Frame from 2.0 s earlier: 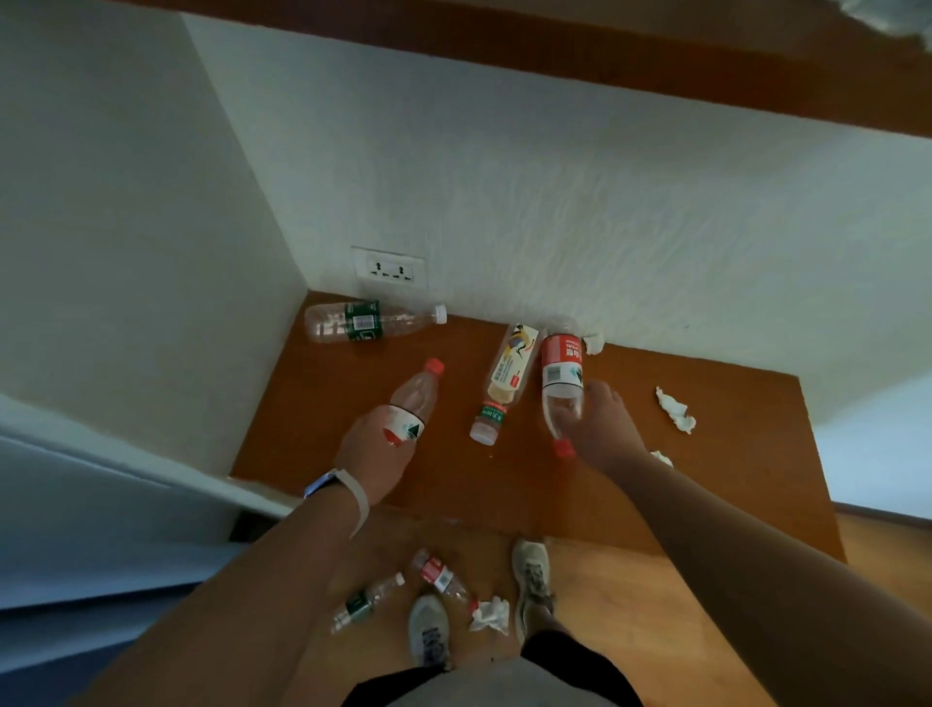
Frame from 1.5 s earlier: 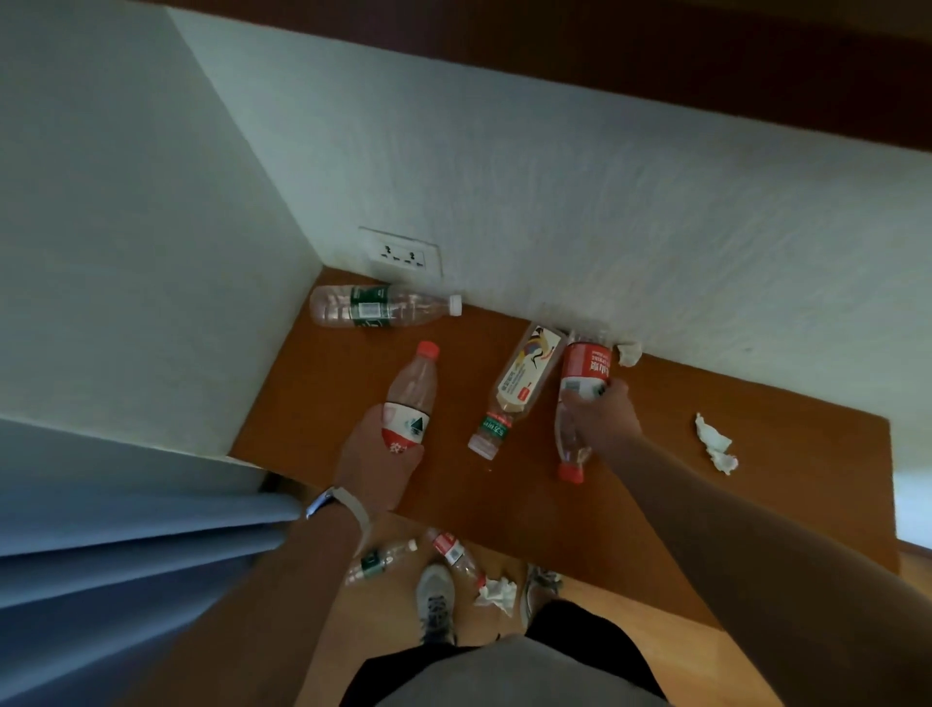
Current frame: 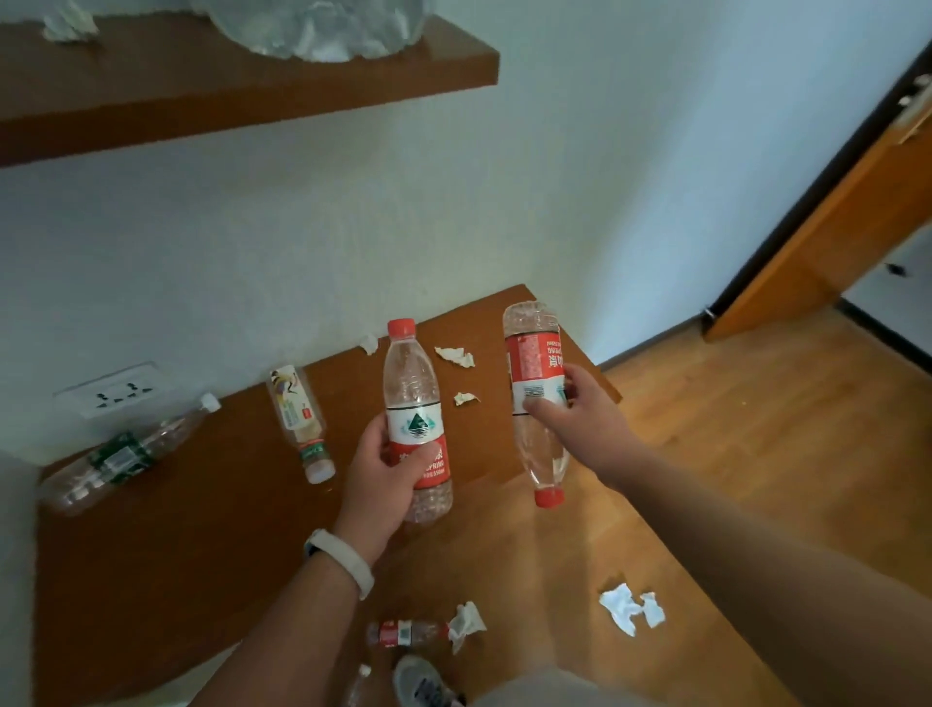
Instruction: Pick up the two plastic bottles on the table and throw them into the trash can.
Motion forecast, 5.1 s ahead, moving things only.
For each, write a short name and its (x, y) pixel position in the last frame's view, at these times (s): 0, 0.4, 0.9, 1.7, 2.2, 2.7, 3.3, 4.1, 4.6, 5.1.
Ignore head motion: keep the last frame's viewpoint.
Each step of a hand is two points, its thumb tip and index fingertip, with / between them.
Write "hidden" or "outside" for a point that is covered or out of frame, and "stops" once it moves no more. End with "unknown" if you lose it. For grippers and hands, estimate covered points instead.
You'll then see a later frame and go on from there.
clear water bottle with red label and red cap: (415, 423) (728, 448) outside outside outside outside outside outside outside outside
clear water bottle with red label and red cap: (537, 396) (844, 461) outside outside outside outside outside outside outside outside
left hand: (437, 442)/(408, 410) (727, 473)/(685, 424) outside outside outside outside outside outside outside outside
right hand: (522, 396)/(543, 365) (836, 460)/(847, 423) outside outside outside outside outside outside outside outside

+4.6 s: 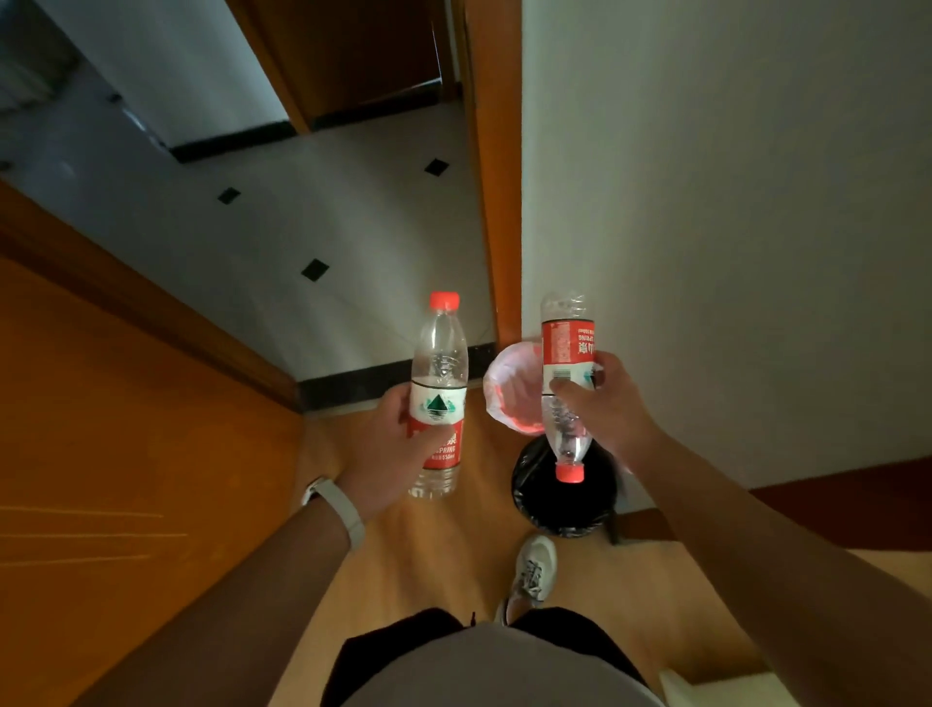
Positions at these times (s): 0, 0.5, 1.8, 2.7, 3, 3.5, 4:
clear water bottle with red label and red cap: (438, 396) (481, 337) (531, 377) (531, 368) (525, 343) (525, 343) hidden
clear water bottle with red label and red cap: (568, 382) (591, 357) (556, 382) (543, 376) (537, 351) (537, 351) hidden
left hand: (454, 427)/(434, 387) (492, 370)/(479, 339) (524, 395)/(526, 375) (530, 384)/(536, 376) (518, 357)/(528, 345) (504, 297)/(518, 280) (523, 305)/(555, 280)
right hand: (550, 378)/(574, 354) (572, 352)/(608, 333) (536, 388)/(561, 384) (544, 380)/(556, 379) (545, 359)/(560, 356) (528, 313)/(550, 299) (556, 320)/(602, 310)

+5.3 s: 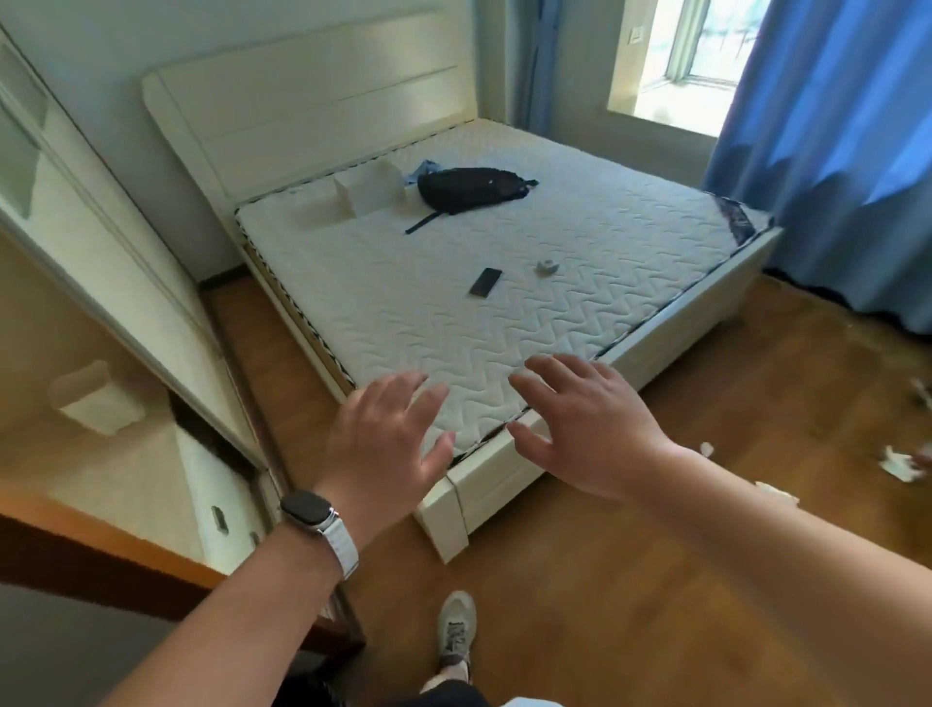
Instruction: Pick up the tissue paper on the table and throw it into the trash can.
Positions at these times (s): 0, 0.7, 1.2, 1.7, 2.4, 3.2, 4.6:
left hand: (446, 435)/(438, 394) (533, 279)/(541, 254) (664, 247)/(676, 227) (884, 232)/(898, 212) (909, 182)/(920, 172) outside outside
right hand: (511, 425)/(517, 381) (589, 284)/(613, 269) (725, 265)/(749, 261) outside outside outside outside

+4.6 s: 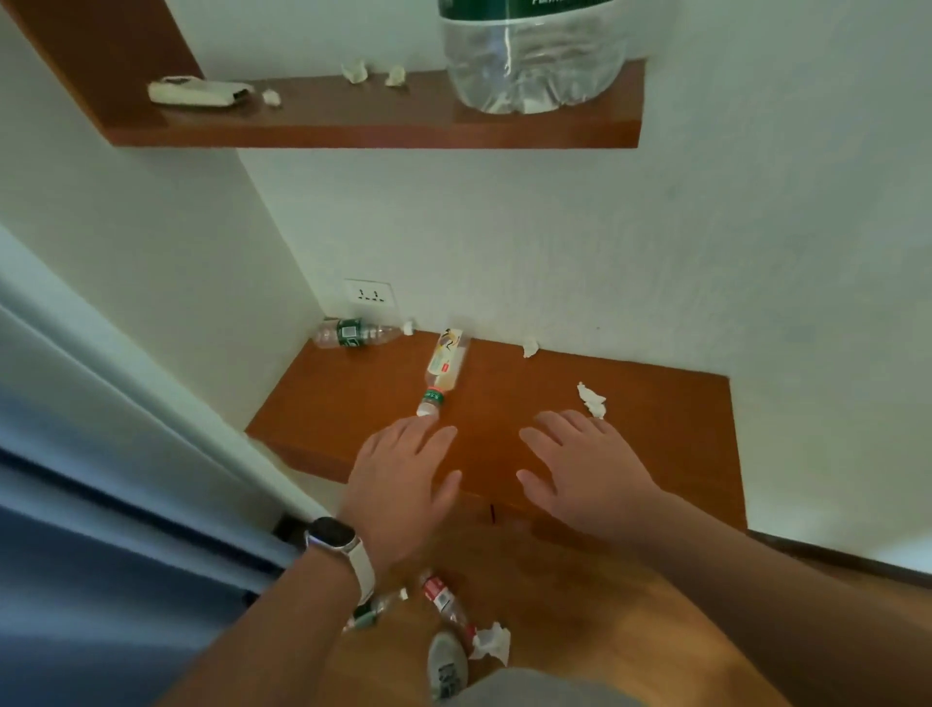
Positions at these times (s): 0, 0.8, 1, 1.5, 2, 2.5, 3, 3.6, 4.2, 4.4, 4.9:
small crumpled white tissue scrap: (570, 442) (570, 442) (570, 442) (583, 450) (568, 442) (542, 386) (539, 360) (536, 389) (529, 391) (523, 391) (583, 453)
long crumpled white tissue: (591, 399) (591, 399) (591, 399) (591, 394) (593, 389) (590, 388) (580, 392) (593, 415) (593, 428) (588, 437) (659, 525)
small folded white tissue scrap: (530, 347) (530, 347) (530, 347) (530, 347) (530, 347) (530, 347) (537, 349) (529, 391) (518, 394) (516, 392) (574, 447)
left hand: (461, 469)/(455, 426) (525, 436)/(534, 418) (555, 435)/(561, 415) (578, 439)/(581, 441) (568, 434)/(568, 434) (546, 380)/(544, 379) (539, 354)/(538, 337) (540, 383)/(538, 383) (526, 389)/(525, 388) (518, 389)/(520, 387) (574, 448)/(577, 446)
right hand: (516, 467)/(515, 426) (583, 445)/(594, 426) (601, 432)/(603, 422) (597, 416)/(590, 406) (611, 419)/(604, 419) (601, 397)/(598, 399) (590, 395)/(577, 383) (598, 407)/(591, 408) (585, 422)/(584, 420) (576, 431)/(576, 424) (643, 519)/(645, 511)

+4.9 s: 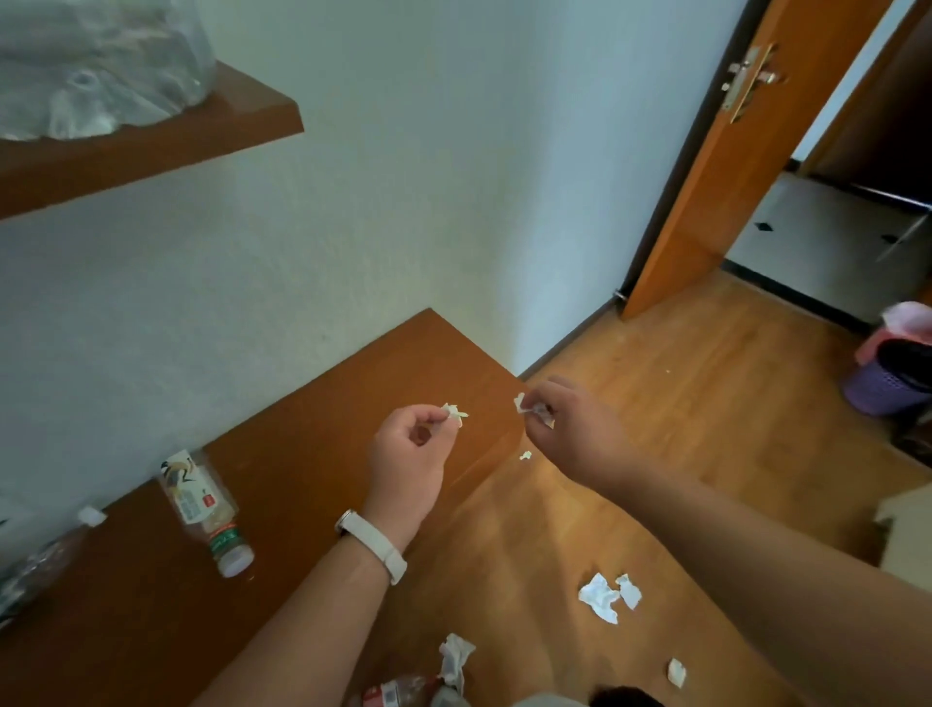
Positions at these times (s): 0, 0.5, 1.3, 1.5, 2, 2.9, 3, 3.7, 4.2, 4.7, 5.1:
small crumpled white tissue scrap: (456, 414) (709, 425) outside outside outside outside outside outside outside outside outside
long crumpled white tissue: (532, 408) (773, 445) outside outside outside outside outside outside outside outside outside
small folded white tissue scrap: (443, 418) (679, 425) outside outside outside outside outside outside outside outside outside
left hand: (451, 415)/(448, 413) (699, 427)/(693, 423) outside outside outside outside outside outside outside outside outside
right hand: (526, 413)/(520, 408) (773, 454)/(763, 450) outside outside outside outside outside outside outside outside outside

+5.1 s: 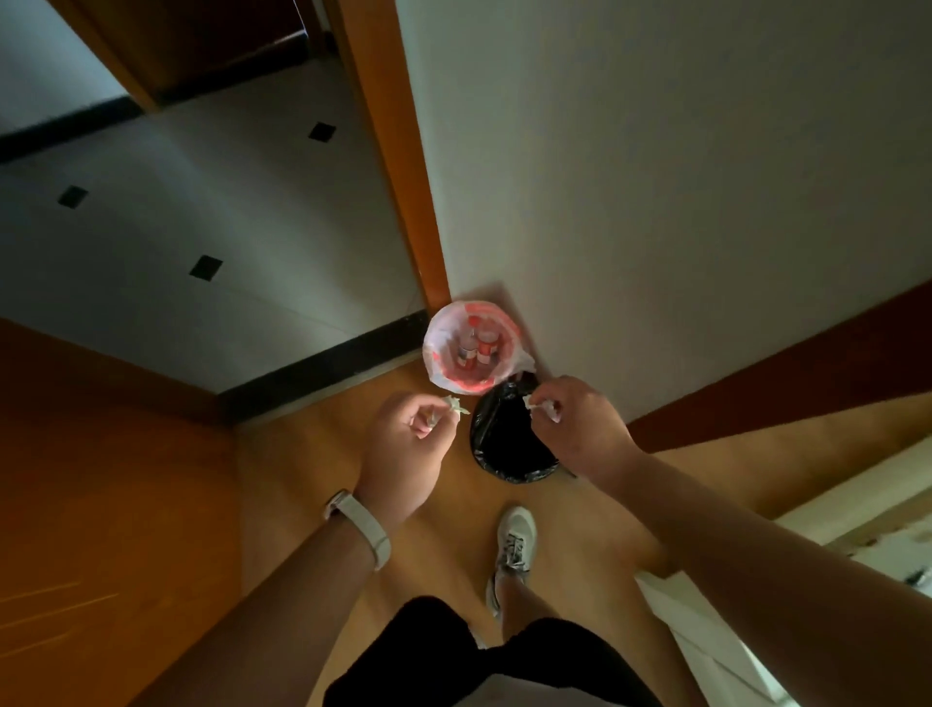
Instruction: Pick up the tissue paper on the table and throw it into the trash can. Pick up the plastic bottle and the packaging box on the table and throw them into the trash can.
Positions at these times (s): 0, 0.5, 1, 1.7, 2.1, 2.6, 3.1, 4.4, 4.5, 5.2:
small crumpled white tissue scrap: (456, 405) (479, 377) (499, 425) (502, 413) (502, 413) hidden hidden hidden hidden hidden
long crumpled white tissue: (543, 407) (534, 394) (528, 432) (514, 438) (514, 438) (514, 438) hidden hidden hidden hidden
small folded white tissue scrap: (435, 418) (461, 391) (492, 432) hidden hidden hidden hidden hidden hidden hidden
left hand: (454, 414)/(452, 412) (477, 388)/(474, 387) (499, 431)/(497, 432) (499, 431)/(501, 421) (494, 407)/(506, 388) (477, 367)/(497, 341) (551, 399)/(590, 372) unknown
right hand: (541, 409)/(529, 405) (531, 396)/(525, 392) (528, 434)/(523, 430) (531, 441)/(536, 433) (533, 419)/(545, 409) (524, 408)/(545, 392) (609, 461)/(659, 445) unknown

